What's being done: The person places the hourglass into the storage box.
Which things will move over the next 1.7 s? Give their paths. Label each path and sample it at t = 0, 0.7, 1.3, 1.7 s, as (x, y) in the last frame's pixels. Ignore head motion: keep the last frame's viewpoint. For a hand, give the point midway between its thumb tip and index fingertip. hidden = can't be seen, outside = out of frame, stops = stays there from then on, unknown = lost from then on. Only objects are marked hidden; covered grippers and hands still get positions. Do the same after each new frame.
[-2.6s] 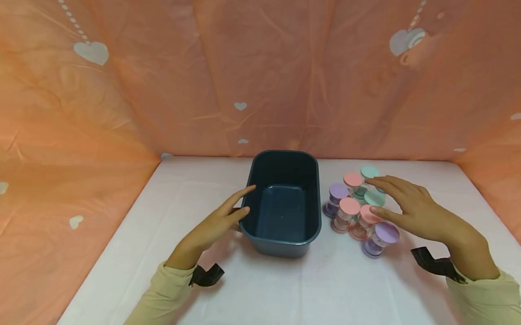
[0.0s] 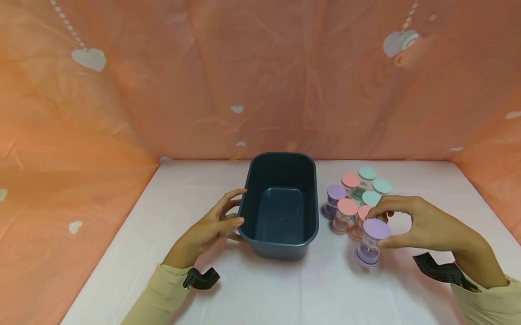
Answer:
purple hourglass: (372, 243) (355, 213) (352, 223) (345, 215)
right hand: (370, 235) (354, 206) (346, 214) (341, 207)

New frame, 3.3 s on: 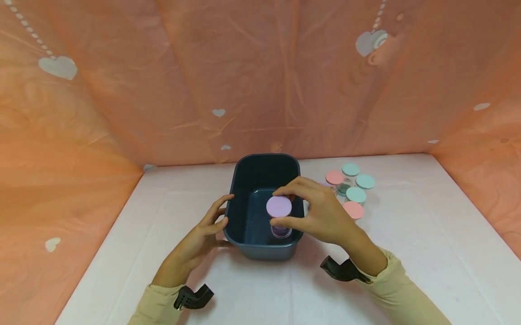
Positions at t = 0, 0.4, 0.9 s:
right hand: (271, 213) (267, 217) (262, 204)

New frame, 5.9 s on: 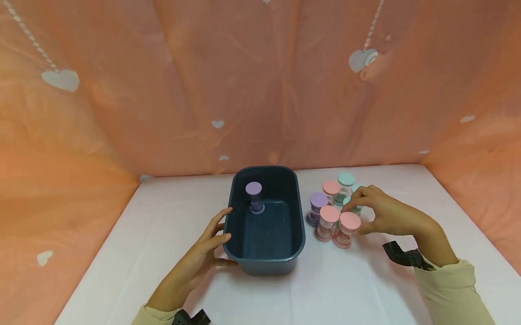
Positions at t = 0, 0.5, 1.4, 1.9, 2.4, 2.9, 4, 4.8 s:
pink hourglass: (346, 230) (347, 231) (349, 231) (351, 234) (355, 233) (356, 234) (354, 221) (358, 208)
right hand: (345, 225) (345, 225) (349, 223) (349, 225) (350, 224) (350, 224) (354, 214) (359, 199)

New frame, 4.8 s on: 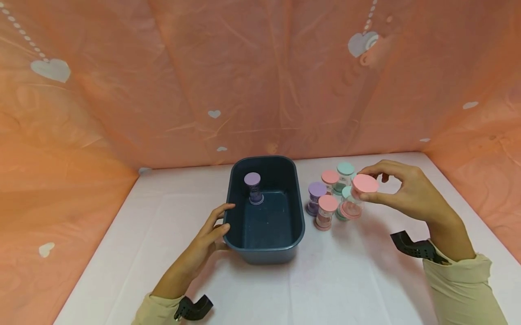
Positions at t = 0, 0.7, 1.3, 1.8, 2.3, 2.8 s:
pink hourglass: (357, 198) (362, 193) (356, 190) (334, 188) (310, 180) (291, 184)
right hand: (358, 189) (360, 184) (354, 182) (331, 179) (302, 172) (284, 173)

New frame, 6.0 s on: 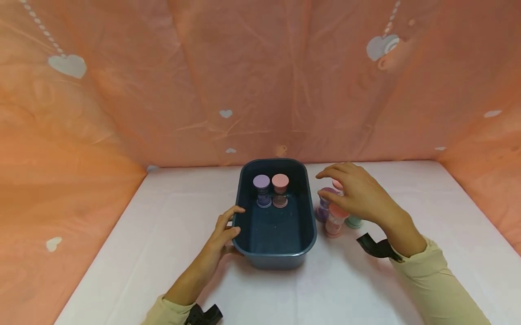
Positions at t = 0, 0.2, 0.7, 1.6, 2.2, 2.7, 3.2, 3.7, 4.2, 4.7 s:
right hand: (316, 187) (324, 190) (331, 191) (334, 193) (335, 193) (334, 194) (335, 194) (334, 200) (337, 212) (331, 218)

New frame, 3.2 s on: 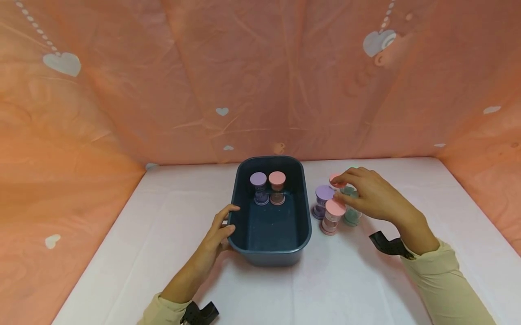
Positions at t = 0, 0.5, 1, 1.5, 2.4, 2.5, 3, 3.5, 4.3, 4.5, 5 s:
pink hourglass: (332, 218) (332, 218) (332, 217) (331, 223) (334, 217) (334, 216) (333, 213) (333, 199) (334, 196) stops
right hand: (331, 192) (330, 198) (333, 210) (328, 216) (330, 211) (330, 211) (329, 206) (330, 191) (330, 186) stops

